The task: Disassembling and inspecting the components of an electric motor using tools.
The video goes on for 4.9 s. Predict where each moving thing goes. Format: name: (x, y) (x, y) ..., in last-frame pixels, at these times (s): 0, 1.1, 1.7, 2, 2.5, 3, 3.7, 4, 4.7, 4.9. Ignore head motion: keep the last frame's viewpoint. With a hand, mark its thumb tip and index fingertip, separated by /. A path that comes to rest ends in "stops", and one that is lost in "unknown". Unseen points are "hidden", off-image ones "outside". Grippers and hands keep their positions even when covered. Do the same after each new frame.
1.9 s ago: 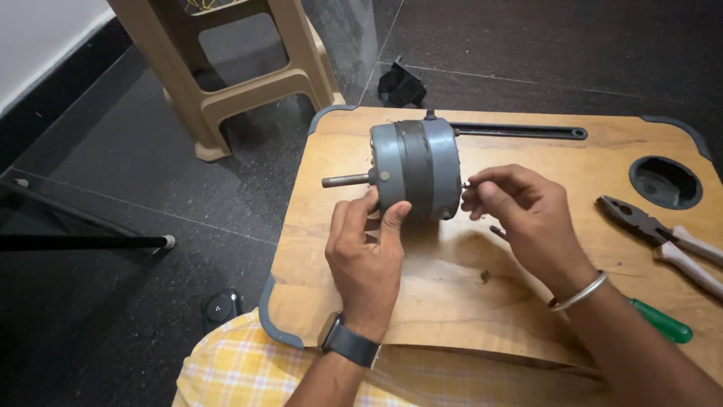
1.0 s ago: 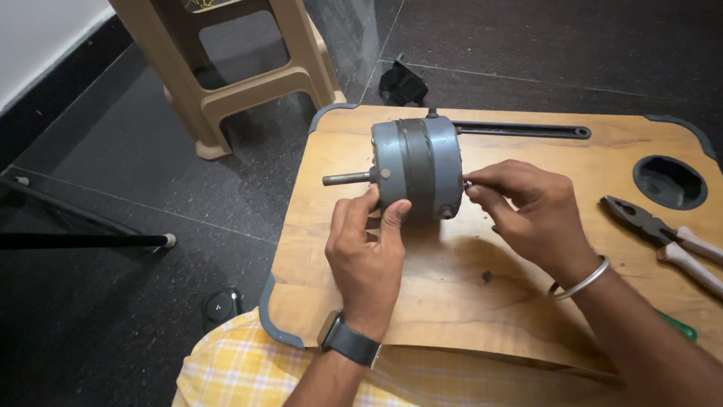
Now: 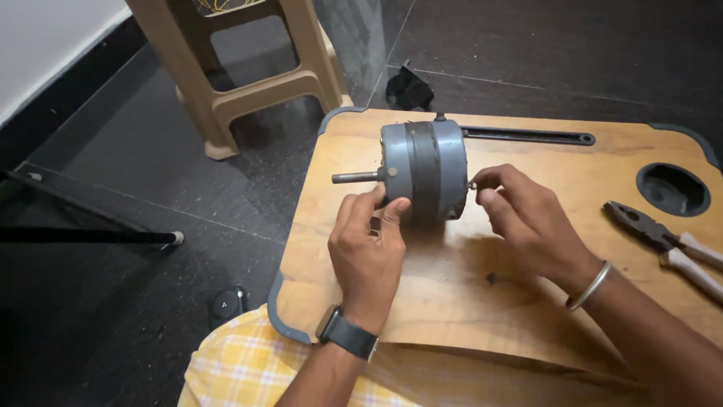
blue-grey electric motor: (424, 171) (425, 163) (420, 167) (420, 167) (425, 167) (429, 166) (423, 181) (432, 184) (433, 182) (433, 178)
pliers with pale pink handles: (672, 246) (672, 246) (672, 246) (672, 246) (672, 246) (672, 246) (665, 247) (633, 251) (515, 266) (508, 262)
left hand: (406, 202)/(385, 189) (400, 188)/(385, 174) (389, 182)/(381, 166) (388, 182)/(380, 164) (389, 179)/(383, 167) (416, 213)/(357, 126) (420, 240)/(413, 114) (429, 240)/(410, 128) (434, 235)/(414, 128) (432, 234)/(413, 127)
right hand: (484, 192)/(477, 188) (474, 198)/(478, 184) (466, 189)/(475, 185) (464, 188)/(474, 196) (474, 185)/(485, 209) (510, 158)/(523, 117) (658, 272)/(675, 262) unknown

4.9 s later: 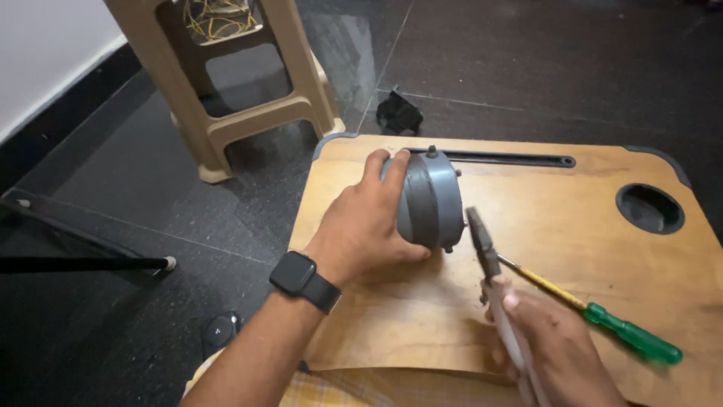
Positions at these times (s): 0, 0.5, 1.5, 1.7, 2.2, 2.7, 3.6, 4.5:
blue-grey electric motor: (421, 200) (422, 201) (412, 181) (412, 183) (416, 189) (415, 194) stops
pliers with pale pink handles: (496, 282) (491, 255) (528, 259) (482, 258) (544, 279) (625, 260) (613, 258) (613, 258)
left hand: (422, 254)/(401, 152) (423, 256)/(406, 154) (410, 208)/(398, 139) (410, 208)/(396, 142) (412, 222)/(397, 144) (413, 244)/(404, 144) stops
right hand: (510, 302)/(489, 305) (506, 278)/(487, 282) (518, 280)/(485, 281) (473, 274)/(454, 301) (557, 295)/(534, 311) (625, 288)/(642, 263) unknown

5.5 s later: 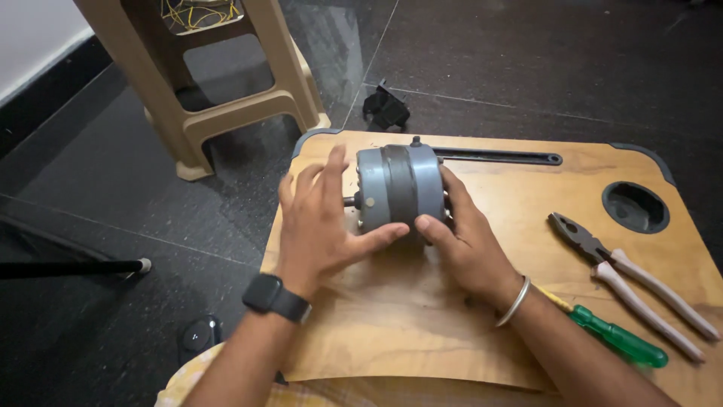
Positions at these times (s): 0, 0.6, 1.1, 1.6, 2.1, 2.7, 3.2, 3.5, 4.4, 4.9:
left hand: (404, 234)/(349, 151) (381, 217)/(346, 179) (366, 205)/(356, 190) stops
right hand: (421, 221)/(437, 165) (420, 222)/(442, 179) (435, 230)/(444, 185) (436, 223)/(442, 186) stops

